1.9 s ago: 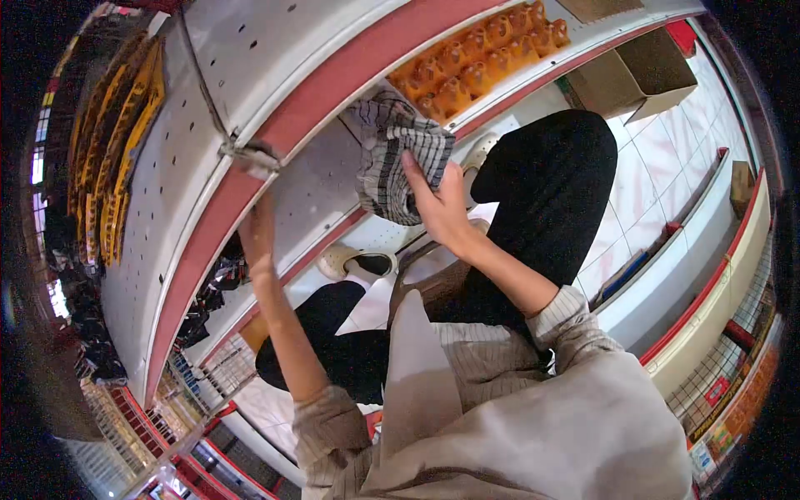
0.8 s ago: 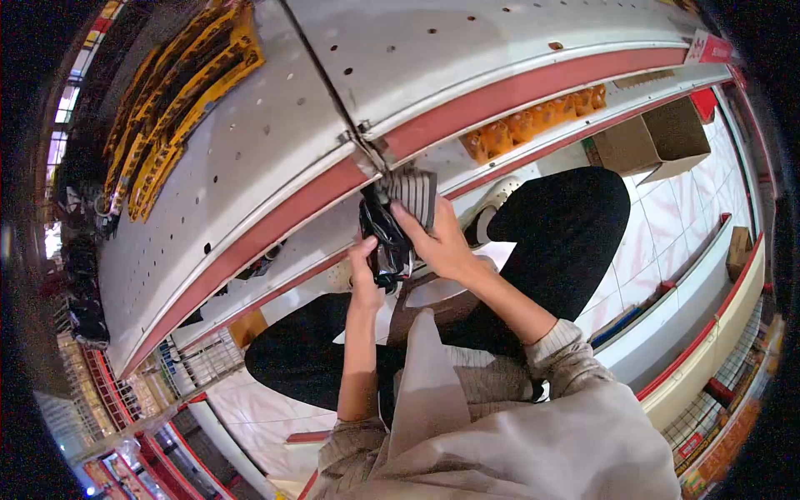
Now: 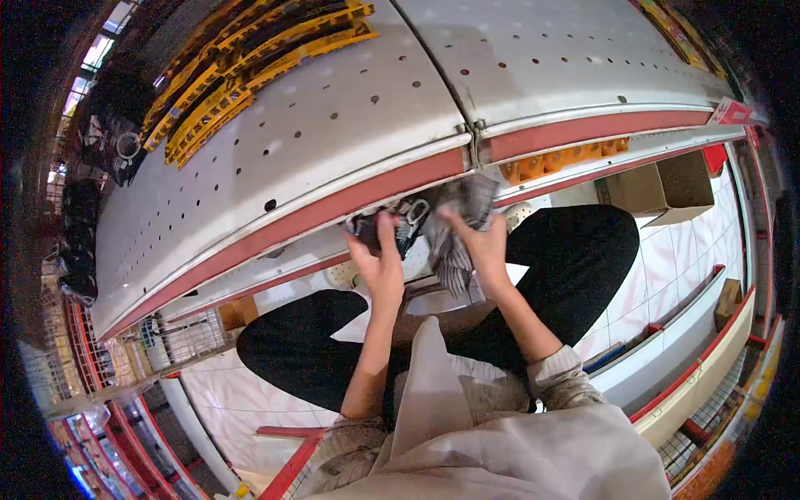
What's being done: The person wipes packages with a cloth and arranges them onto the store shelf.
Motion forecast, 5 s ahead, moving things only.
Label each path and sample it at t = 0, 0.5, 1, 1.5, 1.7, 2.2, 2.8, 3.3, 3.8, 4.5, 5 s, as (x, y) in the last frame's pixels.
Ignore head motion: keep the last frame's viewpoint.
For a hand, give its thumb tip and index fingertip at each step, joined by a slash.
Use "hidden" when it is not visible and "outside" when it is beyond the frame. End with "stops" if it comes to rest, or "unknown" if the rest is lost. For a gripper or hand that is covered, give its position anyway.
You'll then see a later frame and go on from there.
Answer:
grey checked cloth: (460, 231) (439, 221) (423, 247) (486, 215) (483, 210) (485, 209) (484, 212) (485, 213) (477, 217) (409, 238) (445, 247)
black coffee pouch: (392, 225) (418, 230) (389, 236) (325, 374) (114, 265) (116, 157) (110, 167) stops
black coffee pouch: hidden hidden hidden hidden hidden hidden hidden (269, 250) (302, 259) (375, 256) (376, 242)
left hand: (384, 219)/(369, 208) (411, 236)/(403, 209) (362, 232)/(361, 214) (284, 376)/(292, 350) (79, 310)/(82, 287) (75, 184)/(80, 172) (88, 202)/(32, 238) (262, 247)/(244, 241) (294, 255)/(282, 250) (371, 257)/(373, 251) (339, 244)/(350, 230)
right hand: (453, 212)/(458, 211) (445, 241)/(444, 198) (426, 266)/(415, 235) (505, 213)/(503, 198) (503, 209)/(506, 193) (497, 208)/(505, 193) (496, 206)/(497, 192) (494, 206)/(497, 190) (477, 215)/(486, 200) (412, 263)/(407, 218) (409, 272)/(416, 245)

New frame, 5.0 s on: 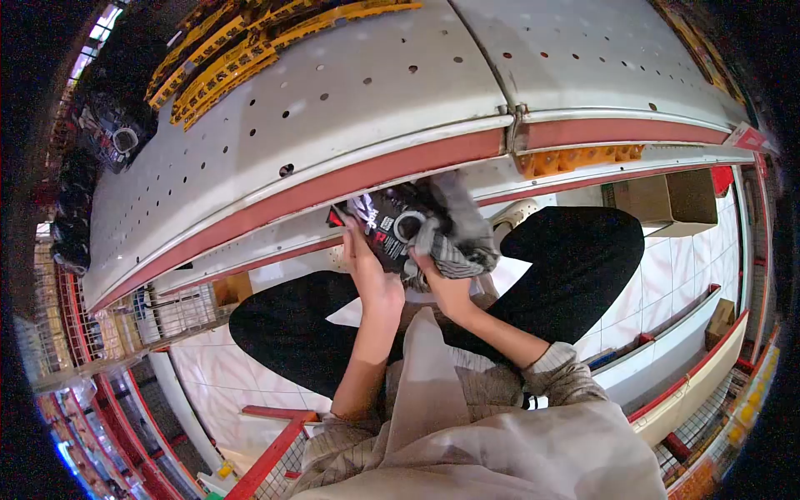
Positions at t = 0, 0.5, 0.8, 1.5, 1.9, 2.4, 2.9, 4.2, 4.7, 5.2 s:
grey checked cloth: (455, 235) (433, 252) (421, 231) (436, 233) (449, 221) (450, 220) (452, 218) (456, 237) (444, 241) (433, 255)
black coffee pouch: (385, 224) (381, 235) (374, 258) (328, 345) (94, 188) (105, 169) stops
black coffee pouch: hidden hidden hidden hidden hidden hidden hidden (407, 232) (393, 238) (388, 231)
left hand: (348, 222)/(360, 209) (385, 237)/(390, 223) (368, 245)/(379, 234) (315, 334)/(282, 296) (85, 203)/(72, 194) (62, 272)/(51, 283) (290, 189)/(272, 180) (381, 215)/(396, 240) (340, 207)/(363, 194) (354, 243)/(370, 243)
right hand: (416, 258)/(425, 230) (420, 271)/(418, 240) (410, 271)/(408, 256) (435, 258)/(441, 241) (438, 239)/(442, 229) (437, 238)/(443, 223) (474, 216)/(462, 207) (451, 207)/(447, 186) (437, 225)/(428, 210) (414, 255)/(411, 247)

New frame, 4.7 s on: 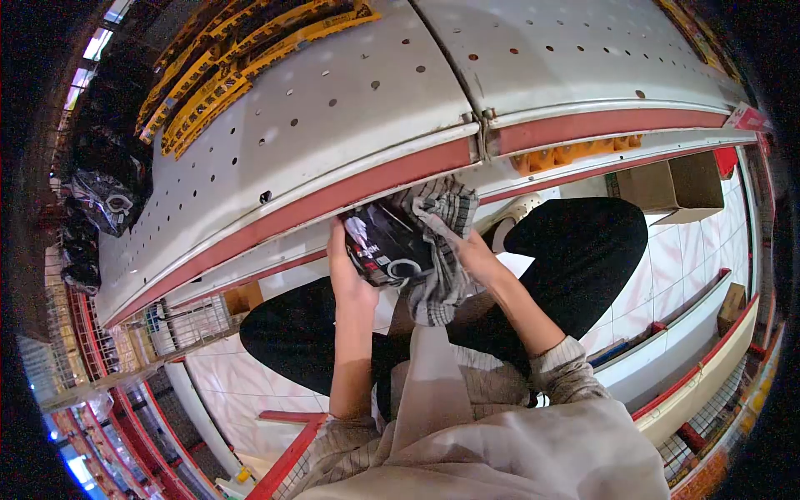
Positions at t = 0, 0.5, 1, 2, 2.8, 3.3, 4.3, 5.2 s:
grey checked cloth: (440, 244) (425, 260) (432, 232) (428, 238) (450, 220) (467, 211) (450, 236) (426, 265)
black coffee pouch: (386, 245) (382, 238) (259, 356) (104, 219) (103, 234) stops
black coffee pouch: hidden hidden hidden hidden hidden (364, 206) (395, 252) (382, 244)
left hand: (332, 219)/(355, 203) (347, 254)/(364, 252) (179, 390)/(199, 355) (134, 228)/(75, 251) (299, 168)/(281, 158) (342, 200)/(330, 193) (378, 236)/(393, 255) (394, 253)/(370, 236)
right hand: (432, 229)/(423, 214) (410, 259)/(408, 251) (444, 211)/(440, 204) (440, 214)/(440, 205) (461, 201)/(441, 206) (460, 208)/(451, 211) (445, 226)/(439, 228) (420, 245)/(421, 232)

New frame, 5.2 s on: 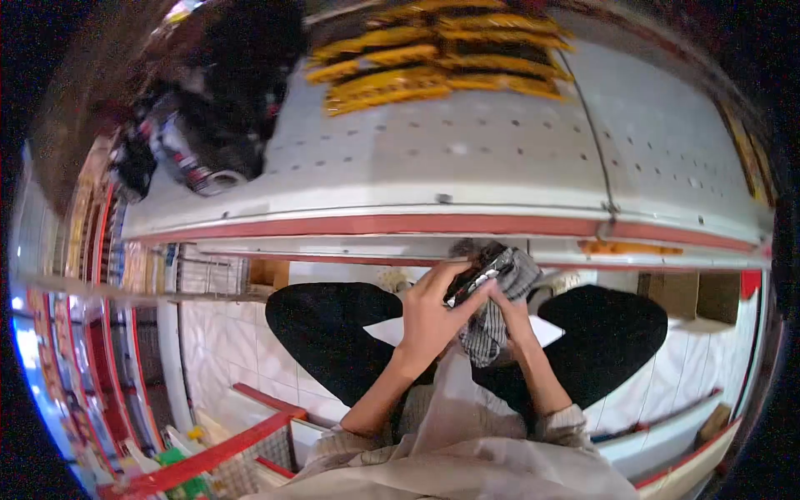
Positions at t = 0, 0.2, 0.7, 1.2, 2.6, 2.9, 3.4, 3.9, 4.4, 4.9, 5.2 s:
grey checked cloth: (498, 304) (482, 297) (479, 285) (479, 289) (451, 244) stops
black coffee pouch: (479, 274) (436, 280) (105, 262) (138, 181) hidden hidden hidden hidden hidden hidden hidden
left hand: (486, 285)/(470, 264) (439, 297)/(431, 278) (88, 265)/(83, 242) (182, 184)/(108, 199) (292, 226)/(294, 229) (312, 212)/(312, 209) (323, 214)/(314, 210) stops
right hand: (493, 285)/(491, 275) (473, 294)/(488, 273) (484, 269)/(502, 251) (479, 274)/(501, 254) (501, 240)/(511, 234) (451, 460)/(430, 457) (440, 488)/(415, 488) (433, 497)/(406, 499) (431, 499)/outside stops

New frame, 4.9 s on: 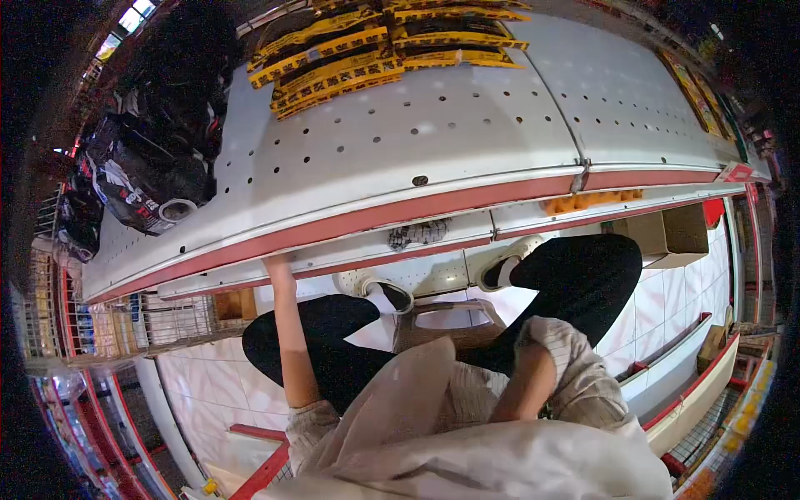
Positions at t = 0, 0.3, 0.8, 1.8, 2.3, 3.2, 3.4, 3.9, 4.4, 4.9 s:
grey checked cloth: (418, 234) (418, 234) (418, 234) (391, 269) (444, 247) (410, 235) (420, 225) (418, 229) (419, 227) (425, 223)
black coffee pouch: hidden hidden (302, 255) (355, 251) (418, 266) (150, 364) (81, 288) (99, 206) hidden hidden
left hand: (275, 235)/(267, 230) (276, 233)/(269, 231) (277, 249)/(273, 242) (374, 254)/(359, 234) (371, 249)/(375, 247) (144, 414)/(140, 420) (59, 323)/(54, 328) (118, 225)/(95, 209) (134, 145)/(126, 126) (398, 497)/(402, 446)
right hand: (467, 491)/outside (468, 488)/(447, 499) (459, 259)/(457, 235) (406, 288)/(409, 240) (444, 221)/(421, 225) (419, 223)/(425, 209) (439, 207)/(437, 195) (434, 209)/(436, 197) (434, 211)/(436, 196) (450, 204)/(444, 196)

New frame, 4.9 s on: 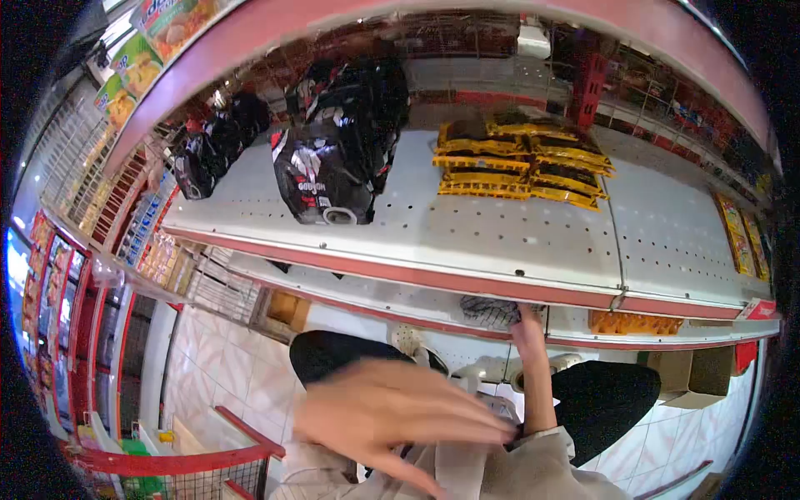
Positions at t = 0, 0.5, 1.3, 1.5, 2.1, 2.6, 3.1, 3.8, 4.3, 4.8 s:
grey checked cloth: (494, 310) (493, 311) (500, 309) (501, 309) (498, 308) (499, 302) (512, 297) (506, 308) (514, 315) (490, 317)
black coffee pouch: hidden hidden hidden hidden hidden hidden hidden hidden (477, 318) (458, 317)
left hand: (457, 449)/(482, 404) (496, 452)/(533, 416) (313, 397)/(317, 373) (364, 434)/(385, 416) (599, 442)/(600, 445) outside (402, 244)/(384, 238) (392, 229)/(382, 226) (463, 293)/(459, 284) (461, 311)/(456, 308)
right hand: (520, 301)/(517, 294) (519, 300)/(519, 291) (520, 300)/(514, 291) (521, 299)/(516, 290) (519, 299)/(516, 287) (514, 302)/(513, 291) (556, 290)/(546, 280) (543, 297)/(535, 287) (512, 318)/(520, 299) (485, 333)/(499, 303)

